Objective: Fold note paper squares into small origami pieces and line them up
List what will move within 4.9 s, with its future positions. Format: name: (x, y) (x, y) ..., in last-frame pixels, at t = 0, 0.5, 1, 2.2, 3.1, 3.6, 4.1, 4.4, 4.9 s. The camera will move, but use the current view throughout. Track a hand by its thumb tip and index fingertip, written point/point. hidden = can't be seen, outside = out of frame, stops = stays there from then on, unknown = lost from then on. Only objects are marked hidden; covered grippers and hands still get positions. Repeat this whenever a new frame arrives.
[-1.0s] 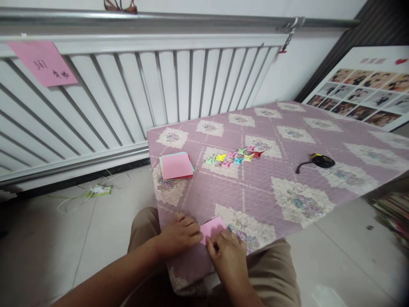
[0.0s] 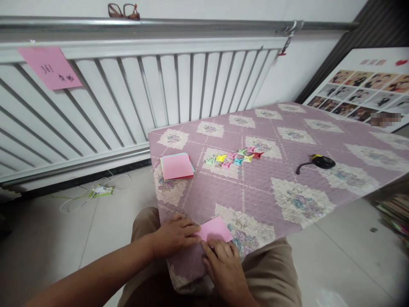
pink folded origami paper: (213, 231) (211, 233) (212, 233) (206, 234) (203, 234) (202, 233) (202, 230) stops
left hand: (191, 241)/(200, 242) (181, 239)/(190, 237) (180, 240)/(188, 236) (187, 218)/(194, 210) (194, 243)/(198, 241) (189, 244)/(197, 243) (188, 231)/(187, 234) (189, 228)/(185, 232) (189, 227)/(185, 231)
right hand: (205, 254)/(201, 242) (215, 258)/(208, 248) (222, 260)/(215, 254) (215, 232)/(213, 237) (211, 237)/(207, 235) (207, 251)/(204, 248) (208, 240)/(205, 244) (206, 237)/(208, 246) (205, 233)/(208, 243)

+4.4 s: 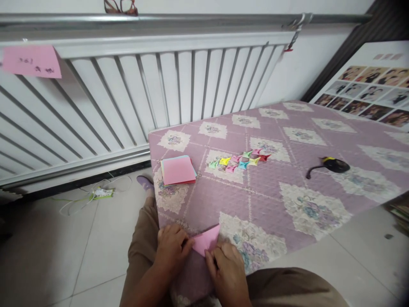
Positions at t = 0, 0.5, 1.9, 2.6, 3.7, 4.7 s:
left hand: (191, 239)/(187, 244) (191, 239)/(186, 242) (196, 255)/(202, 248) (185, 256)/(191, 247) (193, 247)/(196, 243) (196, 245)/(196, 241)
right hand: (209, 250)/(211, 261) (209, 246)/(212, 257) (211, 249)/(211, 255) (209, 274)/(206, 259) (211, 258)/(212, 264) (210, 255)/(209, 251)

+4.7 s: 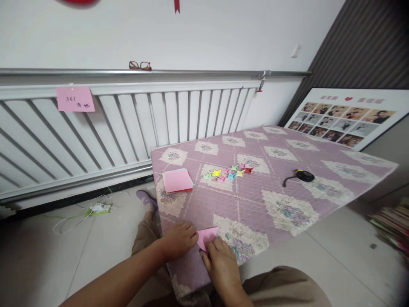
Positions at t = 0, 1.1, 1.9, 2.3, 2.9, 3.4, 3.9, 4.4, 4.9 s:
pink folded origami paper: (205, 237) (199, 245) (199, 246) (198, 245) (199, 245) (199, 245) (198, 246) (202, 250) (202, 253)
left hand: (194, 241)/(194, 239) (190, 251)/(193, 254) (193, 246)/(191, 253) (193, 246)/(191, 252) (194, 244)/(191, 252) (193, 245)/(191, 251) (193, 245)/(190, 250) (200, 253)/(203, 249) (200, 256)/(204, 251)
right hand: (206, 250)/(205, 245) (210, 256)/(208, 257) (209, 249)/(211, 256) (208, 247)/(212, 257) (208, 247)/(212, 257) (207, 247)/(212, 257) (207, 247)/(212, 258) (207, 247)/(211, 255) (207, 263)/(201, 248)

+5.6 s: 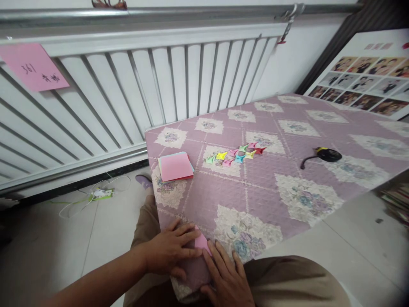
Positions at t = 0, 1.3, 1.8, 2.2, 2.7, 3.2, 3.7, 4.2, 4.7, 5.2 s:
pink folded origami paper: (201, 244) (202, 244) (201, 246) (206, 254) (208, 260) (203, 272) (208, 252) (206, 255) (203, 269) (202, 278)
left hand: (185, 283)/(203, 252) (183, 268)/(192, 255) (193, 256)/(195, 234) (191, 266)/(198, 260) (198, 267)/(202, 268) (195, 278)/(196, 279) (195, 273)/(198, 249) (202, 258)/(203, 263) (193, 262)/(198, 261) (196, 266)/(197, 272)
right hand: (205, 278)/(203, 251) (221, 265)/(219, 248) (212, 265)/(206, 263) (212, 267)/(208, 271) (208, 295)/(201, 285) (222, 271)/(218, 262) (213, 260)/(211, 266) (204, 270)/(199, 263) (211, 267)/(208, 258) (205, 270)/(199, 266)

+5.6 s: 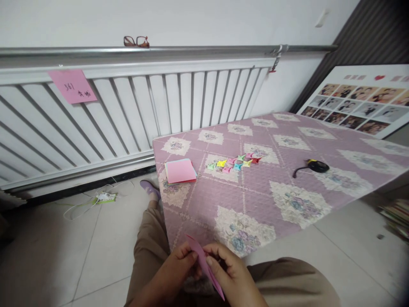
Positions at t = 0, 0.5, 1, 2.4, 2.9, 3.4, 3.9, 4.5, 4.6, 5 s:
pink folded origami paper: (204, 263) (206, 266) (204, 265) (207, 273) (206, 273) (205, 275) stops
left hand: (201, 253)/(202, 257) (199, 251)/(202, 259) (199, 249)/(201, 260) (204, 255)/(205, 268) (204, 255)/(205, 270) (203, 268)/(208, 270) (204, 264)/(205, 268) (205, 264)/(199, 268) stops
right hand: (205, 255)/(197, 256) (206, 260)/(201, 259) (205, 262)/(200, 259) (205, 256)/(202, 256) (206, 258)/(203, 259) (203, 267)/(202, 260) (199, 267)/(201, 265) (200, 273)/(201, 268) stops

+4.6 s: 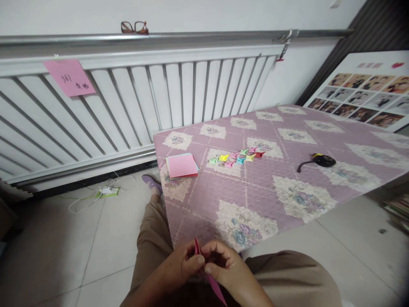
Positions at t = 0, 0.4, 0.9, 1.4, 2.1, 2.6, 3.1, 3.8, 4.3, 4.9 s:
pink folded origami paper: (206, 269) (205, 267) (206, 268) (207, 267) (206, 262) (203, 255) (203, 254) (203, 256) (202, 245) (200, 246)
left hand: (206, 257)/(202, 260) (206, 255)/(201, 260) (207, 260)/(202, 260) (207, 262)/(204, 260) (203, 248)/(205, 256) (203, 244)/(203, 249) (207, 258)/(202, 243) (199, 246)/(200, 247) (199, 241)/(199, 246) (206, 252)/(202, 245)
right hand: (203, 265)/(204, 258) (202, 266)/(203, 259) (201, 267)/(202, 260) (204, 262)/(202, 256) (207, 257)/(203, 254) (208, 258)/(203, 254) (205, 256)/(202, 253) (209, 251)/(205, 256) (207, 249)/(210, 262) (208, 252)/(210, 263)

